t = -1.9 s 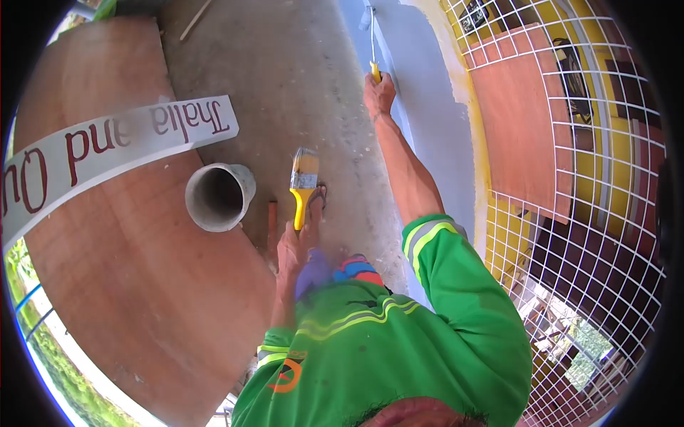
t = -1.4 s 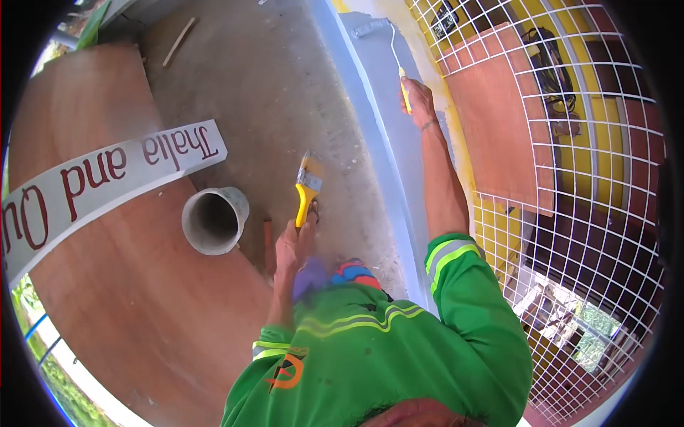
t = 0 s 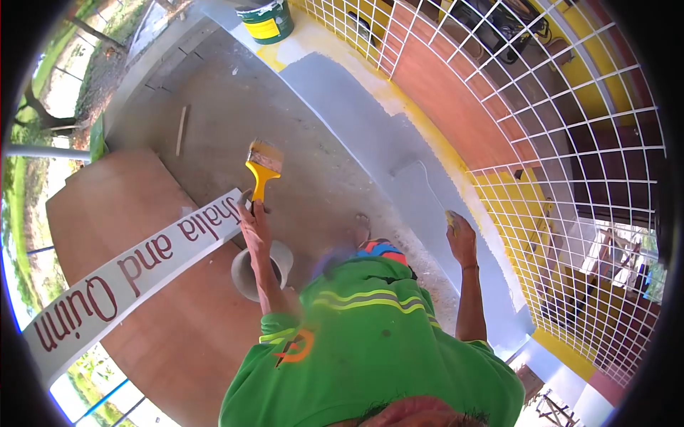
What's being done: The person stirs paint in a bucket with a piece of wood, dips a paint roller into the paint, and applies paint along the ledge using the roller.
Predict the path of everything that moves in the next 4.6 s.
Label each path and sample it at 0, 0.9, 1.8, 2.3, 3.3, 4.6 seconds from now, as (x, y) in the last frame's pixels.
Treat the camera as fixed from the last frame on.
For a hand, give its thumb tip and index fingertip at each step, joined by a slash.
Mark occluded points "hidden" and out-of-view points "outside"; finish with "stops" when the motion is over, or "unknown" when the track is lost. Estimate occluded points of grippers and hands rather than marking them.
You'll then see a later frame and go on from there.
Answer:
yellow-handled paintbrush: (262, 173) (222, 123) (282, 128) (286, 140) (315, 120) outside
small paint roller with yellow handle: (431, 190) (352, 102) (451, 183) (483, 234) (472, 250) (348, 106)
left hand: (255, 202)/(251, 194) (212, 143)/(212, 144) (263, 148)/(260, 141) (267, 163)/(263, 156) (291, 146)/(287, 135) outside
right hand: (449, 225)/(450, 210) (378, 129)/(377, 116) (471, 218)/(470, 207) (501, 262)/(500, 253) (475, 288)/(479, 278) (320, 131)/(326, 128)

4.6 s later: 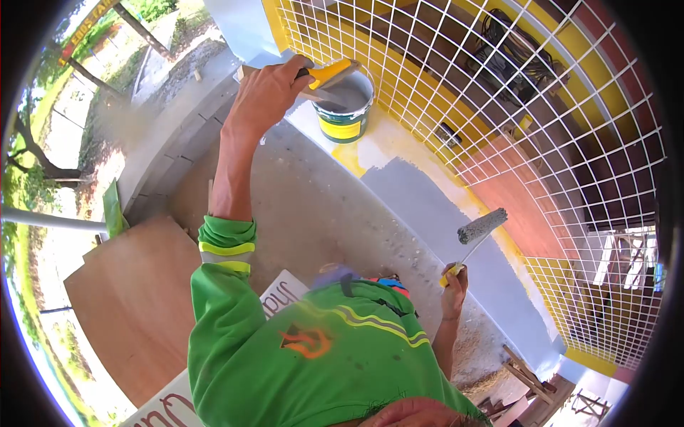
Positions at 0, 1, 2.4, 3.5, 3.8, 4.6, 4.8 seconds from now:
yellow-handled paintbrush: (324, 75) (189, 225) (232, 281) (178, 186) (165, 110) (190, 81) (190, 83)
small paint roller with yellow handle: (470, 250) (293, 32) (228, 156) (282, 158) (267, 146) (244, 172) (230, 158)
green and yellow paint bucket: (343, 107) (343, 107) (264, 195) (315, 206) stops
wooden stirring stick: (299, 90) (292, 85) (243, 216) (281, 204) stops
left hand: (307, 80)/(304, 67) (183, 246)/(189, 242) (237, 299)/(242, 296) (180, 207)/(182, 207) (161, 127)/(164, 126) (182, 90)/(184, 93) (180, 92)/(178, 94)
right hand: (450, 274)/(452, 269) (319, 58)/(330, 57) (242, 175)/(253, 176) (284, 175)/(294, 177) (264, 159)/(272, 161) (228, 183)/(231, 188) (214, 165)/(219, 170)

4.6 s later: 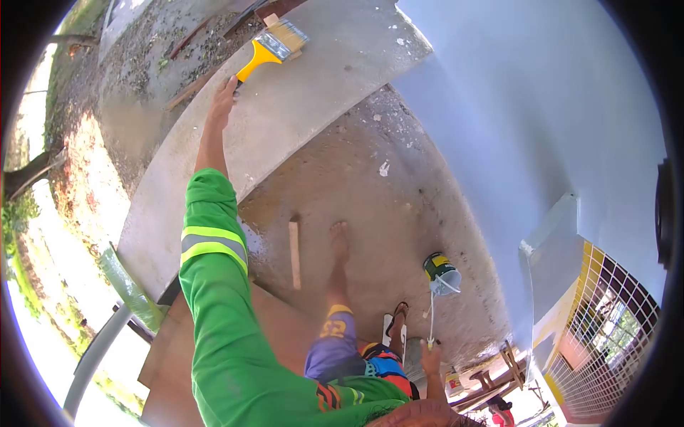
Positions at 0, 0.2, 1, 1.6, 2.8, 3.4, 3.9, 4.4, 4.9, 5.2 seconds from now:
small paint roller with yellow handle: (432, 315) (434, 321) (458, 375) (468, 365) (458, 297) (453, 293) (456, 296) (454, 292) (456, 296) (459, 301)
wooden stirring stick: (432, 302) (432, 302) (432, 302) (437, 299) hidden hidden (458, 288) stops
left hand: (235, 77)/(240, 80) (227, 80)/(217, 78) (432, 329)/(424, 324) (431, 311)/(424, 305) (438, 363)/(431, 359) stops
right hand: (422, 343)/(425, 347) (424, 349)/(428, 348) (444, 391)/(446, 391) (464, 383)/(466, 381) (459, 307)/(462, 301) (458, 302)/(460, 297) (460, 305)/(462, 299) (458, 302)/(460, 297) (460, 306)/(461, 300) (463, 315)/(465, 308)

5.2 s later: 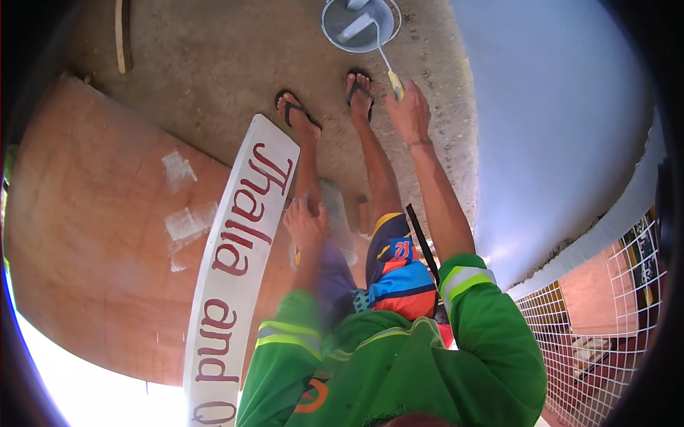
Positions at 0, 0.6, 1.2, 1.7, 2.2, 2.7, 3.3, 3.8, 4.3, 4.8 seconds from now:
small paint roller with yellow handle: (381, 51) (374, 48) (383, 61) (436, 125) (538, 407) (612, 302) (597, 290) (604, 282) hidden (631, 276)
left hand: (320, 206)/(304, 194) (320, 205)/(305, 194) (322, 206)/(306, 196) (317, 232)/(311, 219) (306, 272)/(304, 259) (296, 323)/(301, 306) (510, 357)/(510, 346) unknown
right hand: (391, 92)/(400, 78) (390, 95)/(398, 78) (395, 113)/(405, 103) (454, 190)/(441, 183) (510, 407)/(508, 397) (582, 322)/(589, 304) (575, 309)/(583, 298) (579, 311)/(587, 298) unknown

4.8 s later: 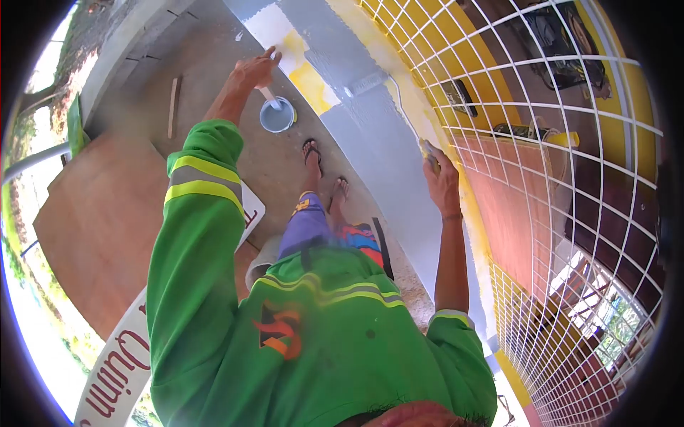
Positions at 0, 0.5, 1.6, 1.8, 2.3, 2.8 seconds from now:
small paint roller with yellow handle: (402, 112) (403, 107) (418, 154) (432, 188) (308, 27) (319, 45)
left hand: (259, 76)/(281, 54) (257, 77)/(281, 54) (258, 77)/(281, 54) (257, 77)/(281, 54) (256, 93)/(264, 68) (271, 95)/(284, 73)
right hand: (428, 161)/(430, 145) (429, 159)/(431, 143) (438, 206)/(441, 192) (444, 236)/(446, 223) (333, 59)/(338, 49) (344, 82)/(349, 69)

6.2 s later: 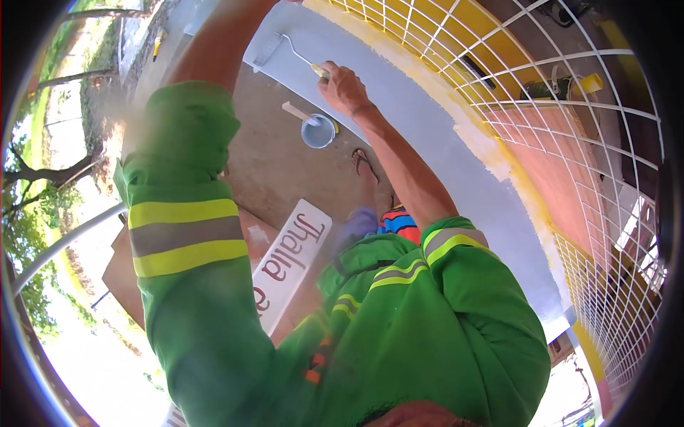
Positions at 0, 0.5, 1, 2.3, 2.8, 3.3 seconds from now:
small paint roller with yellow handle: hidden hidden (398, 105) (515, 204) (422, 100) (498, 213)

